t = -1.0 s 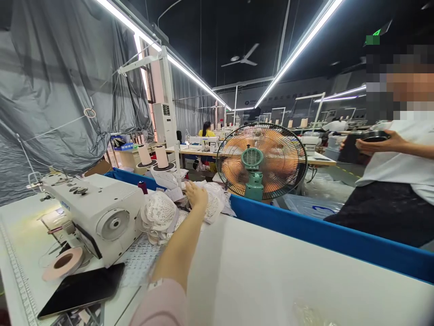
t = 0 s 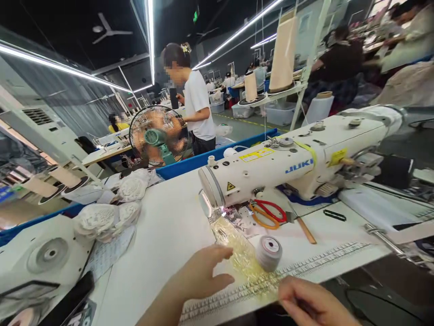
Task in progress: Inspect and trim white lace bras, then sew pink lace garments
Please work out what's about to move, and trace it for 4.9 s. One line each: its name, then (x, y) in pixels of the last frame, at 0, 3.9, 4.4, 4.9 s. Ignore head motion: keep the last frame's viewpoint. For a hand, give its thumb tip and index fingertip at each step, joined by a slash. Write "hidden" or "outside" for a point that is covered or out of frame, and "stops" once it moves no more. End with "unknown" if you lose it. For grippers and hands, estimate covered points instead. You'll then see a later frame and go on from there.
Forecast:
roll of pale lilac tape: (269, 252) hidden hidden (280, 269)
left hand: (232, 281)/(236, 252) outside/(308, 308) unknown

